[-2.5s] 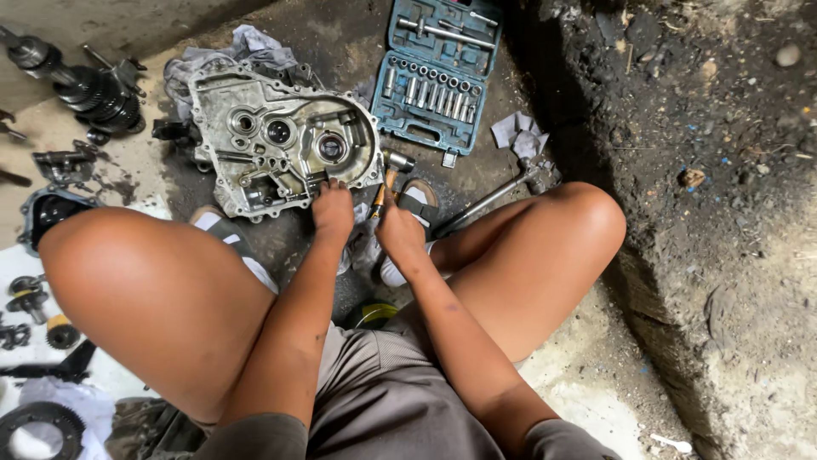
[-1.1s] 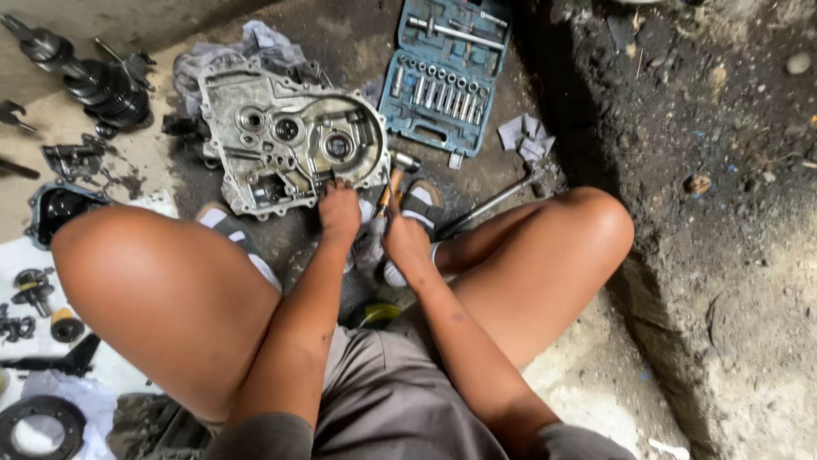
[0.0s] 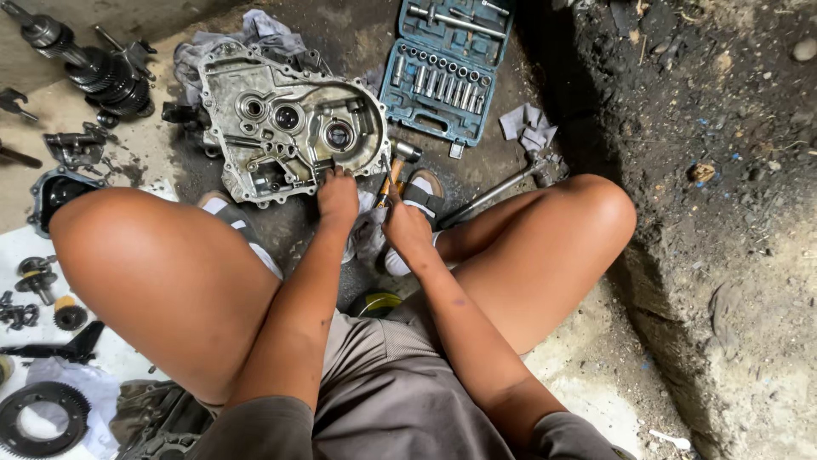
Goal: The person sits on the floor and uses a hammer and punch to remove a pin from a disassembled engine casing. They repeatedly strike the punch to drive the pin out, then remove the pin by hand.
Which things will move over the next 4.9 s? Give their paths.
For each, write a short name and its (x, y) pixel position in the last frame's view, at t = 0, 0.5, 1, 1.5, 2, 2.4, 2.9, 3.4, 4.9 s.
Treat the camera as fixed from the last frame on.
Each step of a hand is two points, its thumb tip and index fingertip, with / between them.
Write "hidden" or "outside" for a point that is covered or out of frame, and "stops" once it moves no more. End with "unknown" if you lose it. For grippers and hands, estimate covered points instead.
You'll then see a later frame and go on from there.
left hand: (348, 178)/(347, 166) (348, 177)/(347, 168) (348, 178)/(349, 168) (349, 180)/(348, 164) (347, 182)/(349, 169) (349, 178)/(347, 171) (381, 167)/(380, 155) (392, 167)/(378, 161) (395, 170)/(383, 164)

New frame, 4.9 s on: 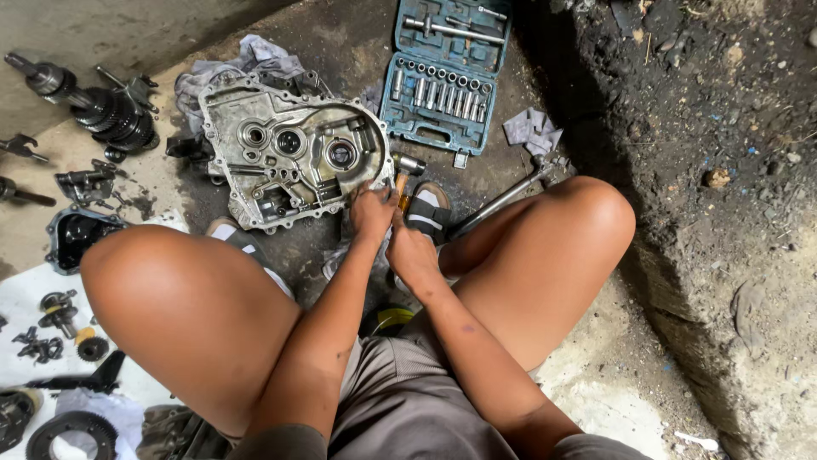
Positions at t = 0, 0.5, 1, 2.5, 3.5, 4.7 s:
right hand: (396, 241)/(399, 204) (396, 237)/(399, 197) (398, 224)/(399, 194) (399, 230)/(402, 193) (393, 219)/(394, 193) (395, 233)/(402, 189)

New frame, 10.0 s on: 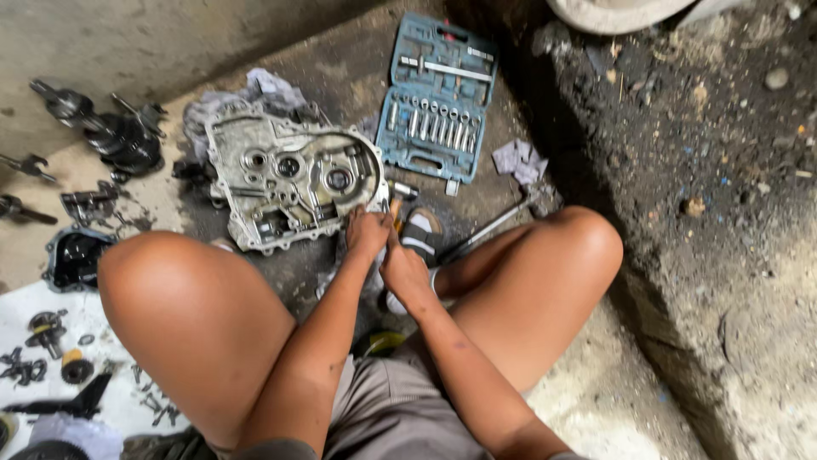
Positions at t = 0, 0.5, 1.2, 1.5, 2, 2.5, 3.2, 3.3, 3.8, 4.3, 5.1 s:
left hand: (394, 208)/(390, 208) (390, 205)/(380, 209) (411, 218)/(398, 219) (403, 217)/(392, 217) (393, 213)/(384, 206) (391, 211)/(382, 203) (379, 216)/(365, 192) (379, 217)/(365, 191) (374, 219)/(368, 199) (371, 223)/(368, 204) (366, 224)/(365, 202)
right hand: (388, 258)/(391, 217) (388, 256)/(389, 218) (400, 259)/(404, 235) (396, 252)/(395, 233) (386, 247)/(386, 225) (398, 246)/(396, 223) (400, 235)/(399, 213) (392, 246)/(391, 225) (387, 257)/(388, 235) (383, 269)/(384, 233) (398, 257)/(407, 224)

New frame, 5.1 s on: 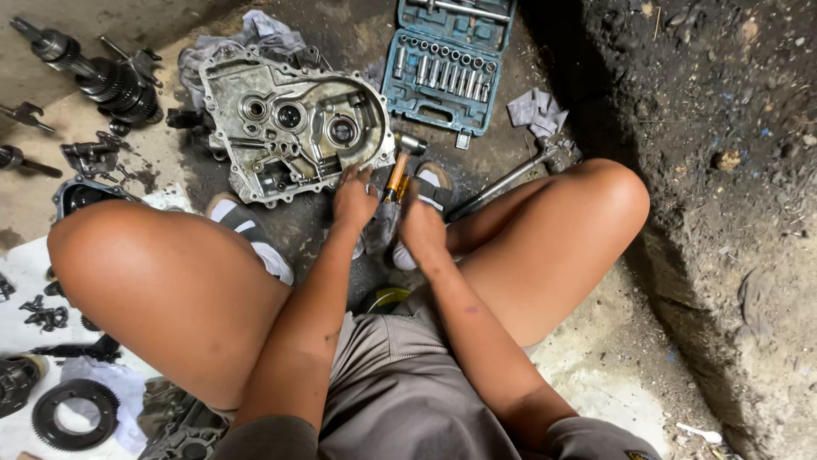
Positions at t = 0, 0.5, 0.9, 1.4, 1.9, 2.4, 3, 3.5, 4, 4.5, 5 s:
left hand: (373, 182)/(372, 159) (378, 180)/(372, 157) (377, 179)/(371, 157) (376, 178)/(372, 157) (380, 170)/(376, 158) (397, 171)/(389, 169) stops
right hand: (406, 216)/(415, 182) (404, 211)/(414, 203) (418, 211)/(425, 196) (409, 207)/(414, 195) (404, 212)/(411, 195) (396, 220)/(407, 197) stops

